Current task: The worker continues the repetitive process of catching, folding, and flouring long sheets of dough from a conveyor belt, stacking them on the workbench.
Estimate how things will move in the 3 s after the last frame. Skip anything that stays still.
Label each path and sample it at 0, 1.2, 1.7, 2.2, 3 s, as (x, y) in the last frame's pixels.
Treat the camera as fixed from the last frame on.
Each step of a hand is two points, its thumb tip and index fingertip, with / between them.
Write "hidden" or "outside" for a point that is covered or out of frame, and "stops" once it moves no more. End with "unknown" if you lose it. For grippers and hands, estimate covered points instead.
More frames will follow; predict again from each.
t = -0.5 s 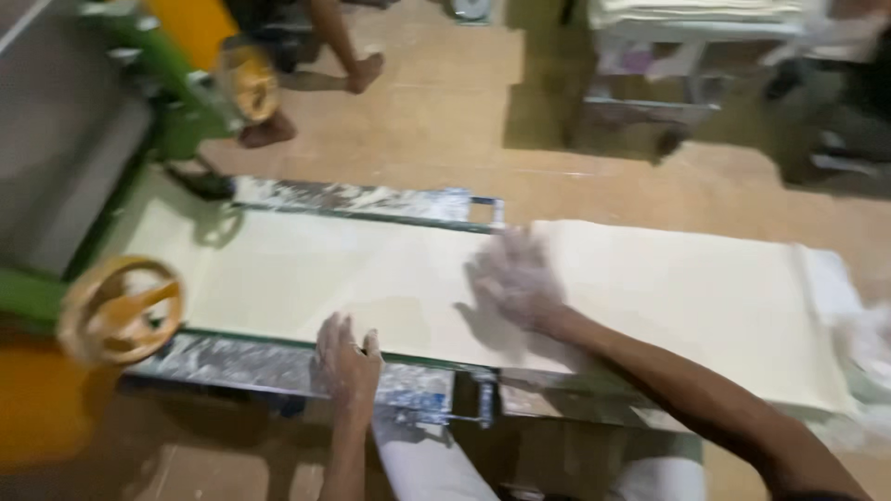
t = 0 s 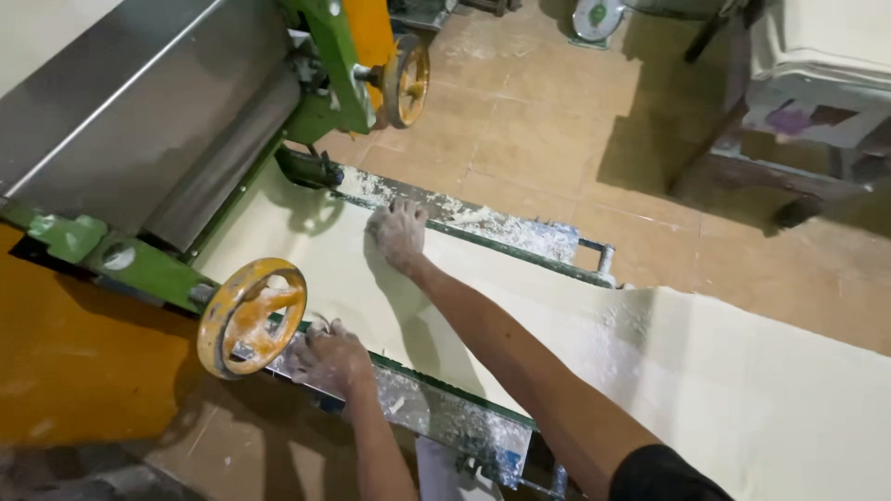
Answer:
long pale dough sheet: (404, 306) (570, 332) (573, 338) (613, 357) (649, 377)
left hand: (335, 321)/(312, 328) outside outside outside outside
right hand: (367, 227)/(379, 215) (875, 343)/(861, 338) (890, 368)/outside outside outside

